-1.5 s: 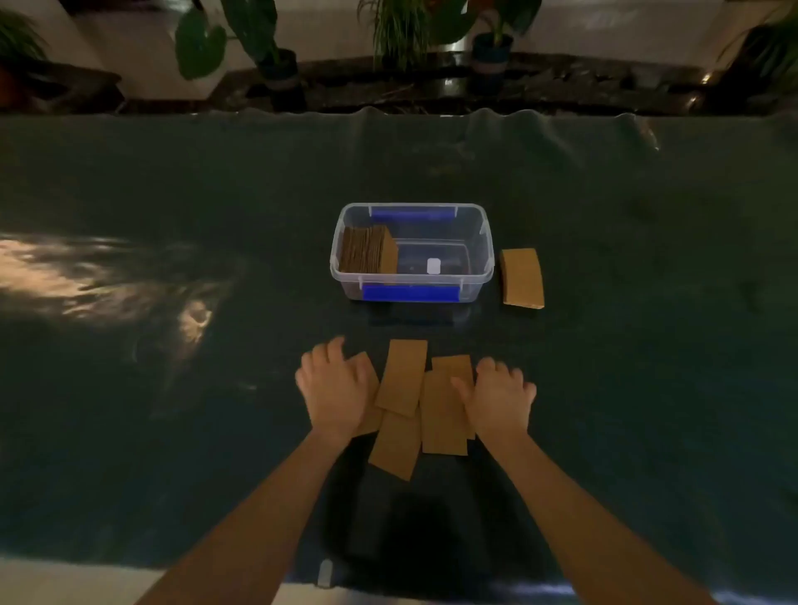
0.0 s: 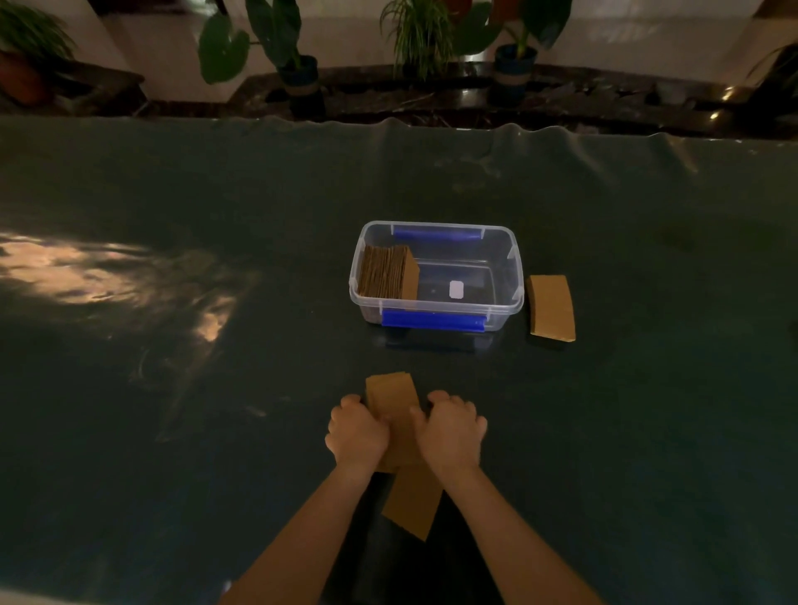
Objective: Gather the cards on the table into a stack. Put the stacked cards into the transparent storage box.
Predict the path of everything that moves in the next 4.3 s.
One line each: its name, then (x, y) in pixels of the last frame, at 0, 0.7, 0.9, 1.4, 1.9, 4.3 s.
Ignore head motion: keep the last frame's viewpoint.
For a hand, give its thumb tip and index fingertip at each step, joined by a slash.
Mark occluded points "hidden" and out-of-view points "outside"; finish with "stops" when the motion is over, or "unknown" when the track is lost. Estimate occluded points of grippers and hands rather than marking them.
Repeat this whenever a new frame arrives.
bunch of brown cardboard cards: (395, 418) (390, 408) (395, 431) (395, 429) (402, 435) (557, 304)
brown cardboard card: (414, 499) (426, 425) (393, 412) hidden hidden hidden
left hand: (385, 414)/(354, 401) (381, 411)/(352, 397) (367, 408)/(336, 398) (422, 465)/(380, 414) (386, 443)/(349, 414) (553, 325)/(529, 328)
right hand: (414, 411)/(436, 405) (444, 408)/(452, 400) (396, 388)/(403, 374) (396, 402)/(389, 377) (406, 410)/(402, 390) (555, 278)/(542, 277)

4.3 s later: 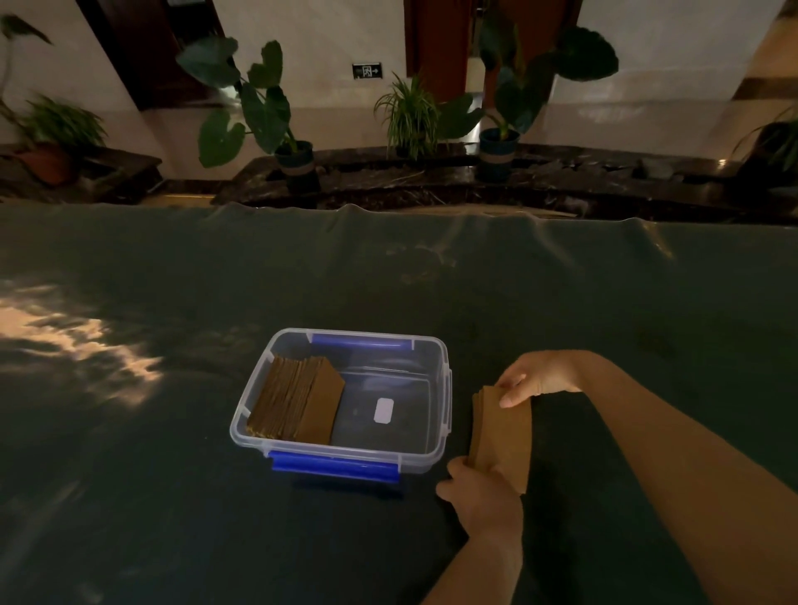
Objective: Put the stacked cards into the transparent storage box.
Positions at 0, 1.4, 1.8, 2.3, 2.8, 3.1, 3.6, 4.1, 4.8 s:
bunch of brown cardboard cards: (503, 437) (356, 551) (354, 537) (357, 534) (351, 540) (346, 550) (387, 372) (413, 388) (418, 394)
left hand: (495, 469)/(470, 467) (328, 586)/(314, 520) (326, 565)/(303, 492) (338, 569)/(298, 497) (328, 571)/(322, 530) (331, 581)/(326, 546) (385, 409)/(368, 389) (420, 423)/(397, 410) (439, 441)/(411, 429)
right hand: (499, 403)/(489, 395) (393, 569)/(380, 519) (403, 556)/(383, 496) (380, 561)/(392, 481) (390, 550)/(377, 513) (393, 560)/(375, 526) (419, 360)/(389, 343) (434, 385)/(417, 371) (435, 387)/(441, 358)

